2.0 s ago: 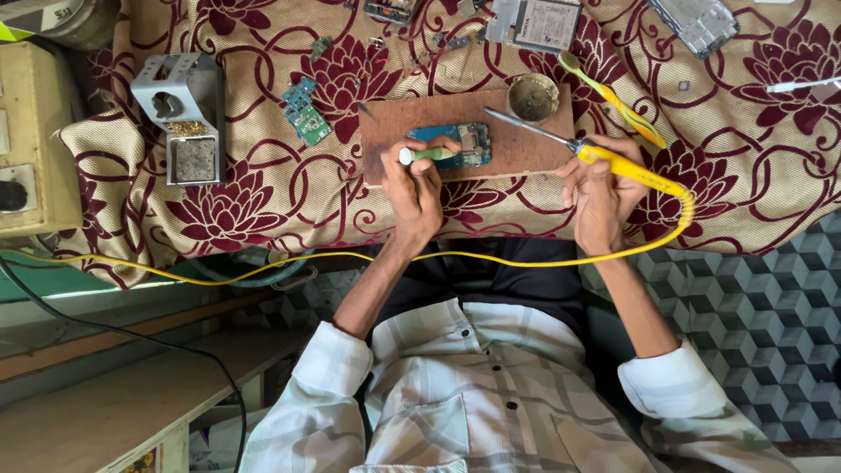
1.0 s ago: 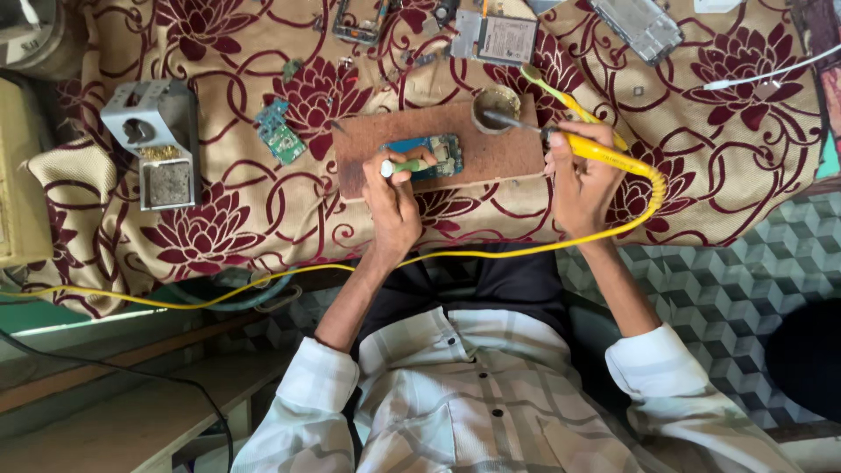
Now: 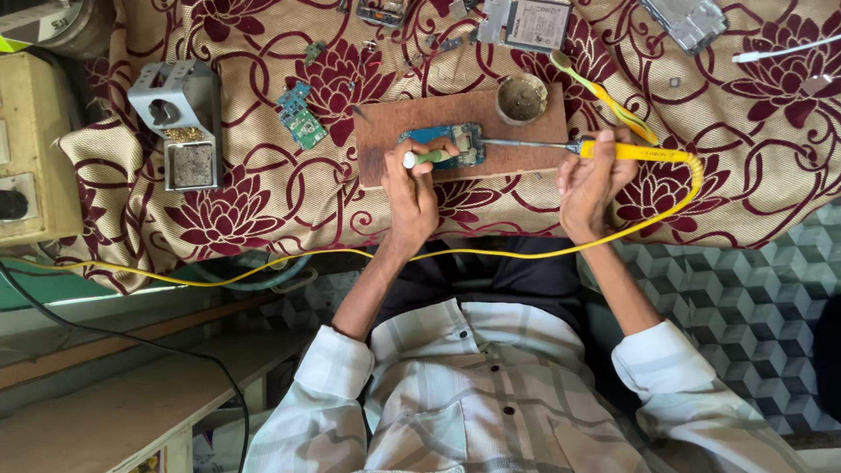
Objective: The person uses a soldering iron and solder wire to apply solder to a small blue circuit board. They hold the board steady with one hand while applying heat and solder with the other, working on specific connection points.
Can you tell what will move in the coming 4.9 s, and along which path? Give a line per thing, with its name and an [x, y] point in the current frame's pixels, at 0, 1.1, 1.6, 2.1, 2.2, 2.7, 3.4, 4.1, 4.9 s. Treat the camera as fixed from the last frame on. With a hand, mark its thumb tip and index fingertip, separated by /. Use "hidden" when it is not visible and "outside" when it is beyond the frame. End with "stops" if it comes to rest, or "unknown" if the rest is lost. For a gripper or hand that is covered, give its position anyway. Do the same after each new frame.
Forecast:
yellow soldering iron: [594, 150] [585, 153] [582, 152] [587, 155] [587, 157] [585, 142] [597, 144] [583, 135] [592, 131]
right hand: [608, 133]/[596, 146] [599, 138]/[586, 153] [592, 141]/[583, 154] [597, 141]/[590, 157] [595, 143]/[590, 159] [594, 126]/[589, 146] [618, 128]/[609, 141] [589, 114]/[590, 139] [599, 108]/[599, 123]

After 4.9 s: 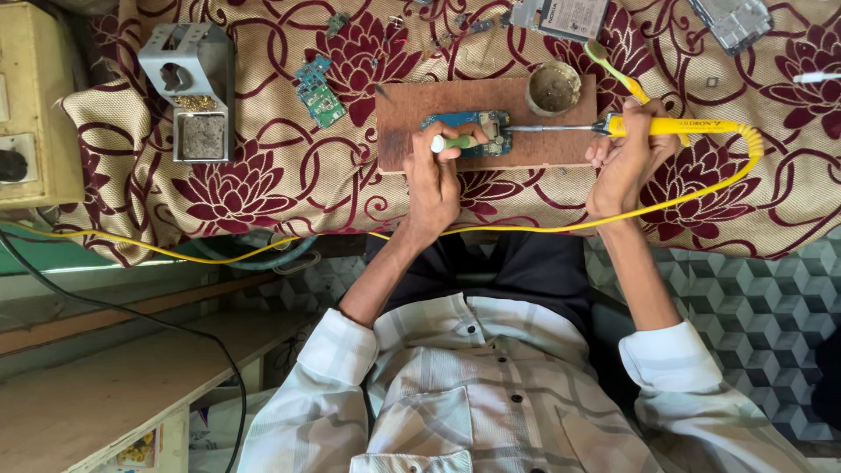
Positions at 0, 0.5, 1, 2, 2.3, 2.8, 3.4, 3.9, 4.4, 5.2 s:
yellow soldering iron: [623, 126] [615, 133] [623, 139] [627, 139] [622, 141] [620, 143] [613, 143] [631, 137] [621, 142] [620, 146]
green screwdriver with white cap: [460, 142] [451, 127] [461, 132] [467, 140] stops
right hand: [634, 103]/[631, 118] [629, 110]/[626, 134] [645, 118]/[635, 137] [654, 122]/[636, 131] [647, 125]/[631, 135] [641, 126]/[633, 142] [630, 119]/[627, 141] [656, 119]/[648, 131] [644, 126]/[641, 128] [643, 127]/[630, 139]

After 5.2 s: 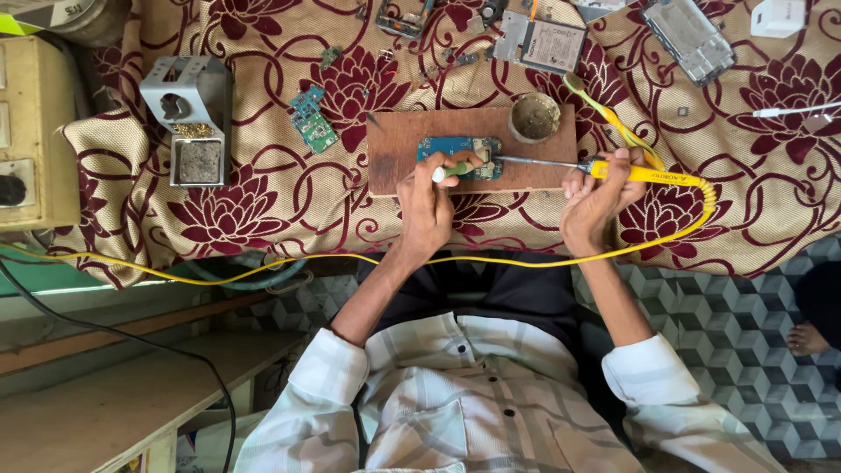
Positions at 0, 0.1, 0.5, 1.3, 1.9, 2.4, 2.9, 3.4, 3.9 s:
green screwdriver with white cap: [459, 169] [458, 169] [458, 169] [456, 169] [457, 173] [458, 174] [458, 172] [458, 174] [447, 149]
left hand: [442, 173]/[449, 156] [440, 172]/[447, 155] [441, 174]/[448, 157] [442, 172]/[446, 164] [442, 174]/[448, 164] [442, 177]/[448, 164] [441, 178]/[450, 160] [443, 178]/[450, 160] [433, 147]/[440, 146]

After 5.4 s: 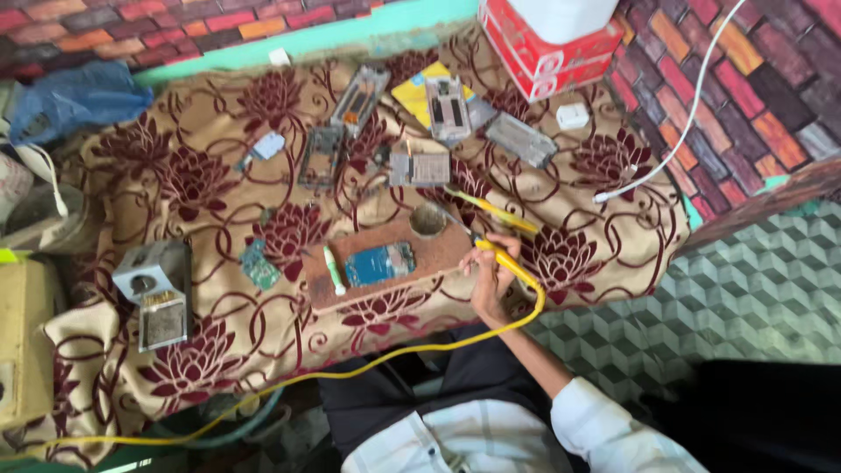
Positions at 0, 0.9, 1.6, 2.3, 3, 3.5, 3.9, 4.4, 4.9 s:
yellow soldering iron: [486, 247] [480, 242] [495, 239] [470, 231] [481, 243] [483, 251] [489, 252] [502, 251] [504, 250]
green screwdriver with white cap: [332, 268] [332, 268] [332, 268] [332, 268] [321, 263] [314, 276] [297, 285] stops
left hand: [353, 358]/[367, 308] [385, 343]/[388, 300] [365, 371]/[360, 331] [383, 381]/[370, 341] [341, 303]/[324, 262] [346, 307]/[334, 269] [363, 297]/[358, 263] [339, 289]/[346, 272] [345, 270]/[344, 259]
right hand: [486, 249]/[490, 239] [483, 245]/[484, 235] [508, 233]/[501, 231] [469, 221]/[474, 232] [475, 246]/[482, 233] [478, 256]/[490, 244] [483, 253]/[495, 241] [495, 253]/[508, 241] [499, 253]/[513, 243]

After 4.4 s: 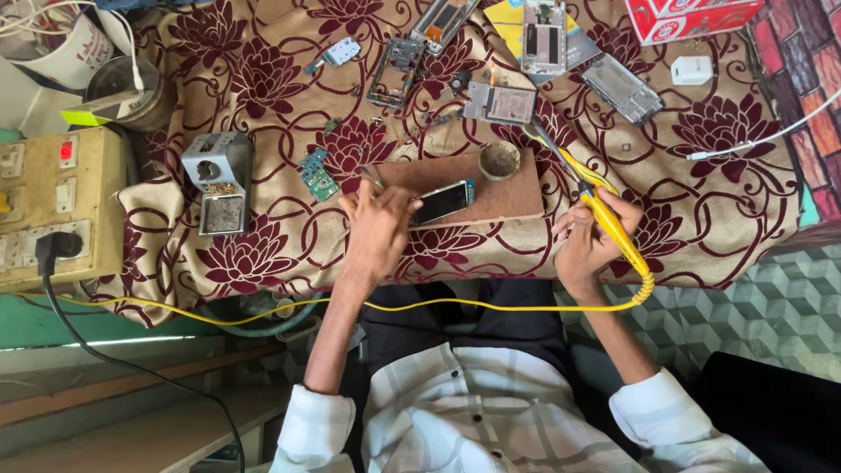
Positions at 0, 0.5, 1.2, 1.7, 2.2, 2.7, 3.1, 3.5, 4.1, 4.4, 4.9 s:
yellow soldering iron: [593, 204] [596, 203] [598, 204] [595, 208] [591, 213] [569, 196] [559, 193] [545, 203] [539, 215] [537, 211] [534, 208]
green screwdriver with white cap: [372, 177] [372, 177] [372, 177] [372, 177] [372, 177] [373, 202] [387, 209] [409, 211] [399, 196] [384, 196] [379, 192]
blue phone circuit board: [438, 202] [436, 190] [427, 195] [446, 189] [460, 201] stops
left hand: [404, 212]/[413, 196] [413, 193]/[414, 181] [427, 241]/[433, 215] [431, 226]/[456, 190] [482, 223]/[474, 202] [357, 248]/[382, 201] [382, 243]/[402, 221] [387, 205]/[400, 202] [368, 195]/[381, 190] stops
right hand: [584, 204]/[603, 194] [589, 206]/[609, 197] [591, 212]/[611, 203] [585, 210]/[606, 200] [583, 212]/[599, 202] [580, 201]/[574, 188] [568, 195]/[559, 189] [555, 200]/[547, 196] [541, 217]/[539, 204] [544, 219]/[543, 206] [539, 215]/[538, 206]

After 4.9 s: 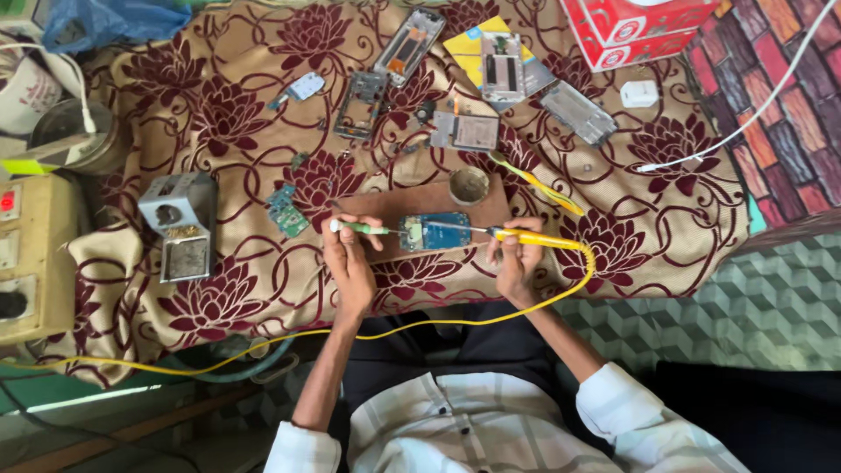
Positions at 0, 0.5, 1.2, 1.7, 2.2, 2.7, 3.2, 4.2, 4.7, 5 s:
green screwdriver with white cap: [364, 229] [370, 231] [378, 237] [377, 237] [377, 239] [376, 241] [376, 240] [365, 239] stops
left hand: [346, 228]/[357, 222] [353, 231]/[362, 227] [361, 239]/[368, 233] [360, 237]/[368, 232] [358, 239]/[368, 234] [360, 240]/[368, 235] [360, 237]/[368, 233] [343, 234]/[356, 229] stops
right hand: [511, 240]/[510, 231] [511, 245]/[510, 234] [516, 254]/[518, 241] [515, 248]/[517, 236] [538, 233]/[527, 231] [536, 234]/[525, 231] [538, 233]/[529, 229] [525, 236]/[519, 234] stops

